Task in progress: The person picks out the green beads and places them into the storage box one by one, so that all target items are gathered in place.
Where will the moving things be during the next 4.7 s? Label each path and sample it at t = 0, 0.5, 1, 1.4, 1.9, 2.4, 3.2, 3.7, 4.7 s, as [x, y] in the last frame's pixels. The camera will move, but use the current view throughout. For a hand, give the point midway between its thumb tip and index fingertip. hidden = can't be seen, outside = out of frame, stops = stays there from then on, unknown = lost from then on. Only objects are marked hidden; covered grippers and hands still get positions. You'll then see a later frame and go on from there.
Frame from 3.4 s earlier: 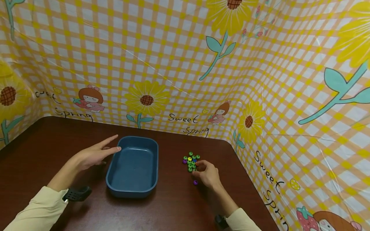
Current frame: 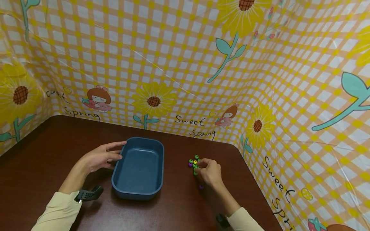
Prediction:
green bead: [195, 167] [182, 156] [169, 147] [159, 145] [155, 147] [153, 149] [153, 150] [154, 151] [155, 154]
right hand: [206, 166] [192, 154] [178, 146] [169, 143] [164, 145] [163, 148] [163, 149] [163, 149] [173, 146]

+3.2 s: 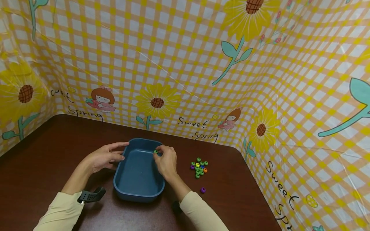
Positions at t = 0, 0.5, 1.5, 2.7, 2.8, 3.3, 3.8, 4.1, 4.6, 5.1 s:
green bead: [197, 176] [197, 176] [197, 176] [197, 176] [197, 176] [197, 176] [197, 175] [197, 175] [193, 170] [185, 160]
right hand: [165, 151] [165, 151] [176, 148] [206, 166] [207, 168] [207, 174] [206, 175] [206, 176] [203, 170] [194, 160]

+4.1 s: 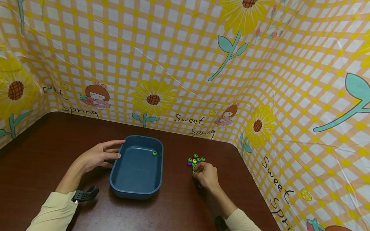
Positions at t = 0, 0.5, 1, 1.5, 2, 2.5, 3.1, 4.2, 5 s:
green bead: [194, 171] [190, 167] [182, 157] [171, 150] [161, 149] [156, 150] [156, 151] [155, 152] [154, 161]
right hand: [203, 172] [200, 166] [191, 156] [180, 150] [171, 148] [166, 149] stops

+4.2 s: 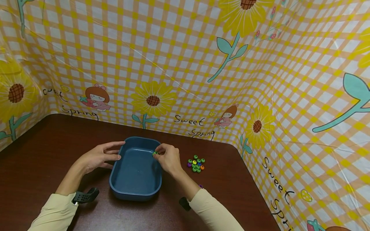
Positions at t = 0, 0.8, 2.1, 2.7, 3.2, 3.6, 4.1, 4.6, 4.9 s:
green bead: [155, 153] [154, 163] stops
right hand: [165, 152] [165, 152] [178, 152] [192, 158] [201, 164] [204, 167] [203, 168] [204, 171] [204, 171]

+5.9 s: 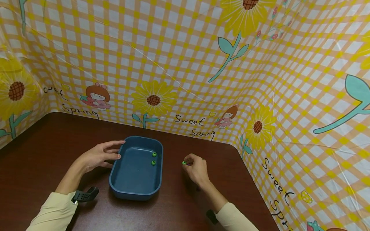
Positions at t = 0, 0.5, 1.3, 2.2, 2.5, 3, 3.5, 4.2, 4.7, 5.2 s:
green bead: [184, 163] [174, 155] [161, 151] [153, 152] [153, 153] [153, 152] [153, 152] [128, 156] stops
right hand: [194, 162] [184, 154] [171, 151] [163, 152] [163, 152] [163, 152] [163, 152] [163, 151] [172, 147] [192, 151]

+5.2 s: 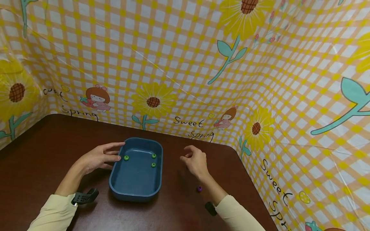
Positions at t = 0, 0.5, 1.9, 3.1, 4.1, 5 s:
green bead: [199, 171] [199, 171] [198, 170] [198, 169] [170, 151] [152, 151]
right hand: [192, 153] [206, 161] [208, 169] [208, 168] [179, 151] [162, 151]

